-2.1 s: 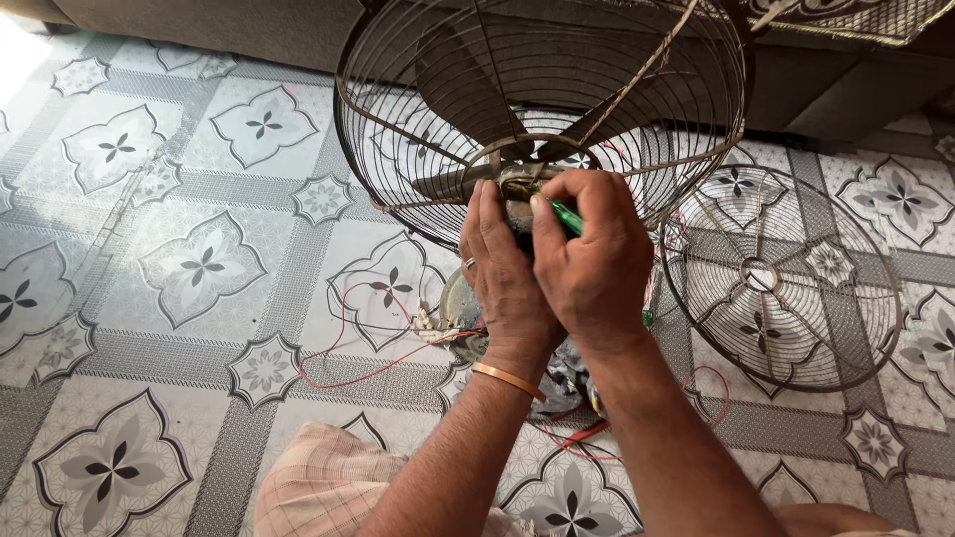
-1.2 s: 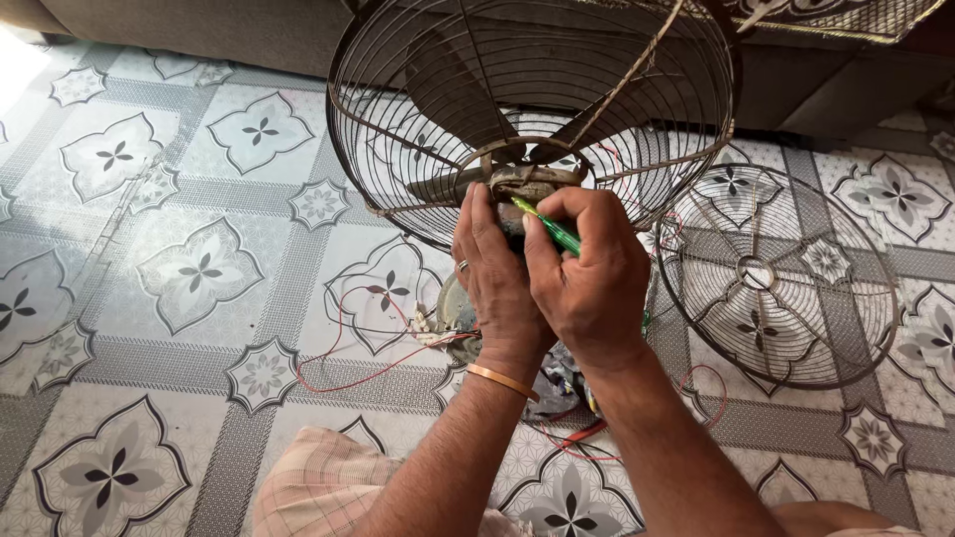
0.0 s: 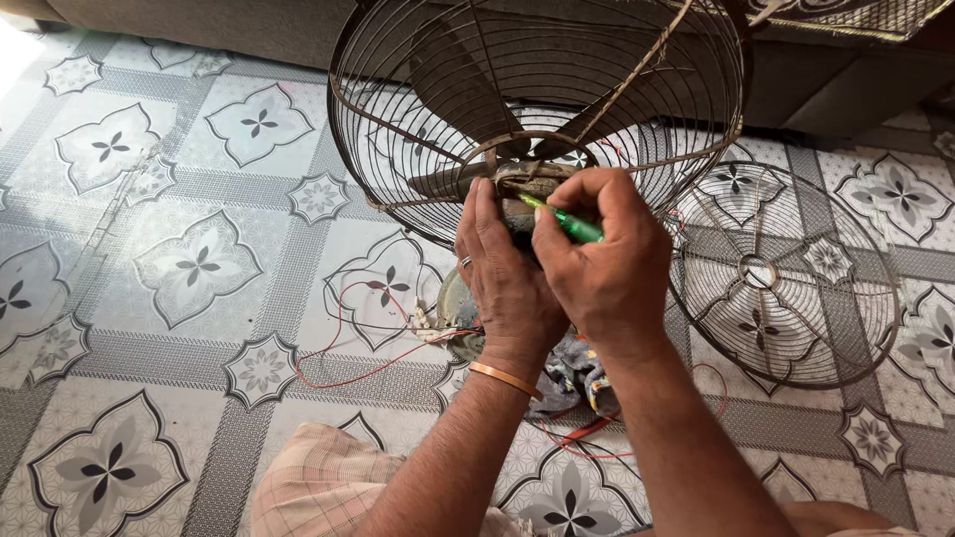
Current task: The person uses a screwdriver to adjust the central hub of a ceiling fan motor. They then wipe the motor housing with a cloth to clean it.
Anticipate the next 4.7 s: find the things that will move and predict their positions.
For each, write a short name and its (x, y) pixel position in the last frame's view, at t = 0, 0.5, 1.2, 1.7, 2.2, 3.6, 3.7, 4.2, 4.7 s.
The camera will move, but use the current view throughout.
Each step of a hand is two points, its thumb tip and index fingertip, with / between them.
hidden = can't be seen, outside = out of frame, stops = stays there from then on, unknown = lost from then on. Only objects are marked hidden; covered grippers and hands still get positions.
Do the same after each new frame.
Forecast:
green tester screwdriver: (563, 219) (565, 217) (543, 227) (510, 244) (508, 230) (549, 233) (546, 225) (551, 219) (554, 225)
left hand: (564, 230)/(482, 180) (568, 233)/(488, 183) (566, 240)/(487, 186) (553, 234)/(489, 188) (539, 231)/(493, 191) (552, 229)/(482, 186) (554, 230)/(485, 186) (573, 239)/(487, 189) (581, 236)/(488, 188)
right hand: (544, 214)/(566, 205) (545, 202)/(565, 195) (532, 230)/(546, 208) (497, 260)/(501, 245) (492, 247)/(503, 235) (534, 221)/(550, 213) (526, 220)/(551, 208) (532, 211)/(551, 206) (529, 210)/(544, 209)

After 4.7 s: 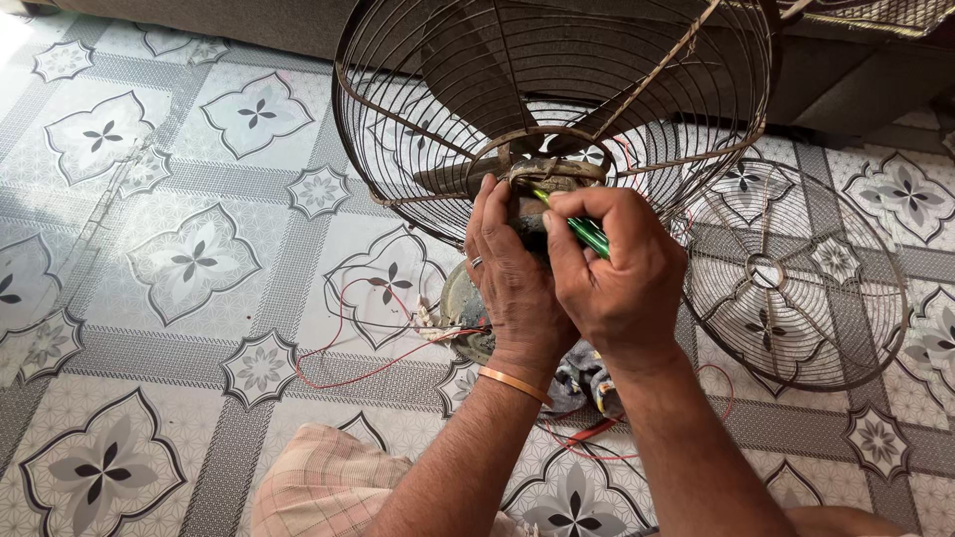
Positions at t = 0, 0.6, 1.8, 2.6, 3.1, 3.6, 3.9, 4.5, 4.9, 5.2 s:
green tester screwdriver: (575, 224) (578, 214) (604, 226) (638, 243) (641, 244) (634, 248) (624, 246) (623, 243) (618, 251) (620, 251)
metal fan with wire cage: (543, 160) (542, 159) (542, 156) (561, 144) stops
left hand: (599, 235)/(503, 184) (583, 233)/(501, 182) (597, 230)/(516, 184) (598, 244)/(561, 164) (595, 241)/(565, 162) (592, 242)/(550, 174) (588, 243)/(548, 185) (588, 240)/(555, 178) (584, 241)/(556, 176) (575, 240)/(570, 179)
right hand: (548, 208)/(565, 207) (555, 204)/(569, 197) (594, 228)/(608, 212) (634, 248)/(649, 236) (633, 255)/(635, 239) (633, 262)/(634, 234) (627, 254)/(627, 227) (625, 252)/(626, 227) (622, 261)/(622, 231) (622, 258)/(624, 223)

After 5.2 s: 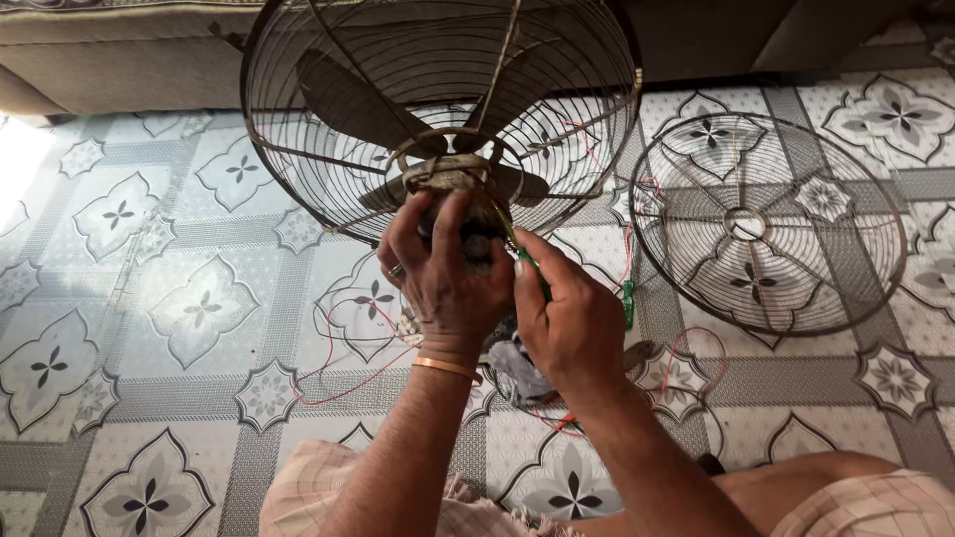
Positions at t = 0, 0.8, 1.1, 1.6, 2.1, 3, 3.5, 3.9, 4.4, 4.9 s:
green tester screwdriver: (519, 249) (536, 238) (537, 225) (548, 217) (545, 207) (532, 193) (519, 195) (504, 182) (523, 203) (529, 205)
right hand: (520, 256)/(520, 221) (541, 250)/(533, 224) (539, 228)/(531, 209) (549, 221)/(538, 211) (553, 210)/(534, 203) (542, 193)/(530, 184) (518, 202)/(517, 183) (510, 194)/(514, 174) (522, 206)/(520, 186) (533, 207)/(526, 190)

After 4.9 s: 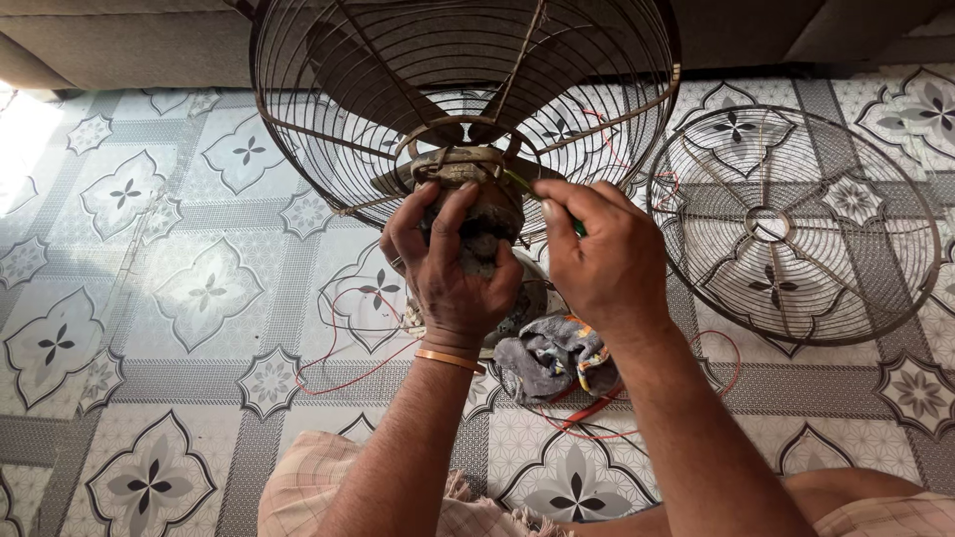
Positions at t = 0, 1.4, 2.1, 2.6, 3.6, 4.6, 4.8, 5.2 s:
green tester screwdriver: (543, 198) (549, 198) (547, 218) (550, 258) (555, 259) (563, 278) (560, 260) (562, 231)
left hand: (498, 252)/(470, 189) (498, 249)/(468, 188) (497, 249)/(468, 189) (499, 245)/(469, 187) (498, 234)/(481, 175) (479, 167)/(482, 181) stops
right hand: (546, 201)/(540, 183) (558, 202)/(547, 184) (541, 223)/(540, 203) (545, 260)/(541, 233) (556, 268)/(552, 245) (555, 274)/(547, 258) (560, 260)/(554, 248) (567, 234)/(563, 236)

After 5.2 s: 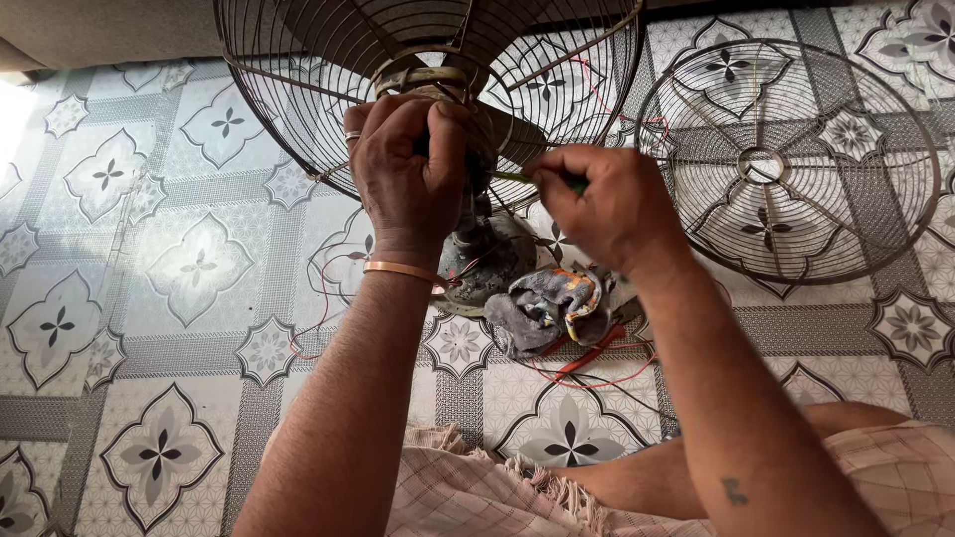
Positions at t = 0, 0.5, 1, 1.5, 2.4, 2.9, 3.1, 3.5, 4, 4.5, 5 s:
green tester screwdriver: (540, 178) (543, 162) (542, 142) (516, 129) (565, 149) (541, 145) (550, 135) (552, 145) (559, 151) (556, 160) (572, 151)
left hand: (444, 110)/(453, 127) (440, 112)/(451, 129) (442, 118)/(454, 129) (445, 119)/(456, 133) (444, 123)/(452, 136) (444, 123)/(452, 133) (444, 123)/(454, 132) (449, 127)/(454, 136) (488, 214)/(482, 158) (523, 241)/(505, 175) (537, 237)/(511, 151)
right hand: (544, 179)/(542, 184) (534, 167)/(529, 163) (519, 141)/(527, 143) (494, 136)/(508, 128) (555, 141)/(558, 139) (521, 140)/(527, 139) (532, 133)/(536, 134) (533, 140)/(538, 137) (540, 147)/(544, 144) (543, 163)/(544, 156) (543, 150)/(542, 143)

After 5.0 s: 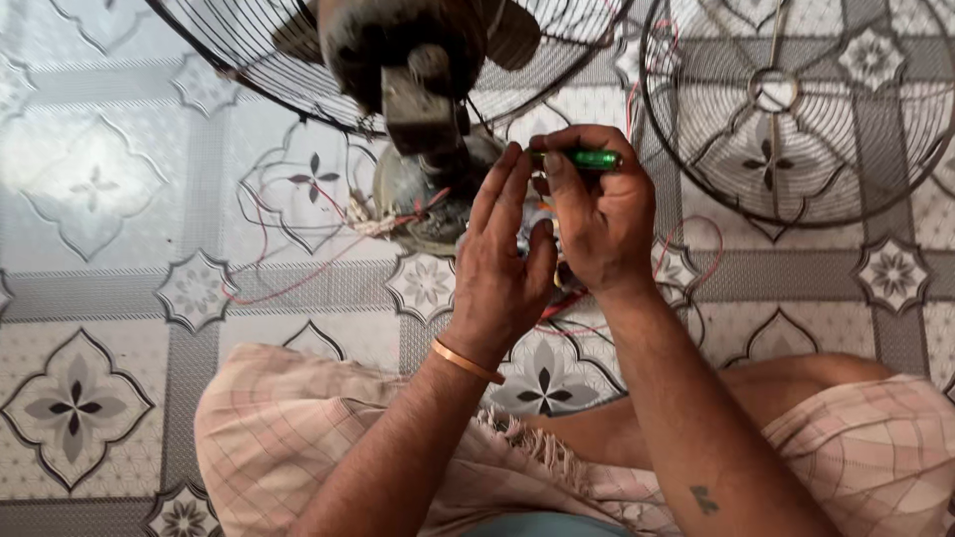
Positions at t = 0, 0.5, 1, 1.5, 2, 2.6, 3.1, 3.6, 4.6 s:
green tester screwdriver: (576, 158) (594, 141) (595, 178) (573, 200) (613, 127) (487, 152) (386, 140) (386, 82) (412, 16)
grey patterned cloth: (537, 231) (537, 231) (537, 231) (537, 231) (537, 231) (580, 181) (520, 120) (481, 123) (529, 164)
metal fan with wire cage: (406, 22) (406, 22) (406, 22) (406, 22) (406, 22) (406, 22) (406, 22) (437, 35) (462, 35)
left hand: (538, 228)/(522, 152) (569, 216)/(541, 124) (587, 239)/(558, 162) (554, 224)/(527, 167) (573, 155)/(563, 121) (528, 164)/(538, 153) (418, 166)/(428, 154) (398, 104)/(407, 93) (434, 47)/(433, 28)
right hand: (551, 157)/(548, 146) (556, 138)/(564, 129) (569, 179)/(568, 170) (544, 200)/(536, 191) (588, 150)/(581, 125) (592, 182)/(597, 138) (519, 107)/(530, 76) (460, 145)/(468, 119) (517, 144)/(516, 111)

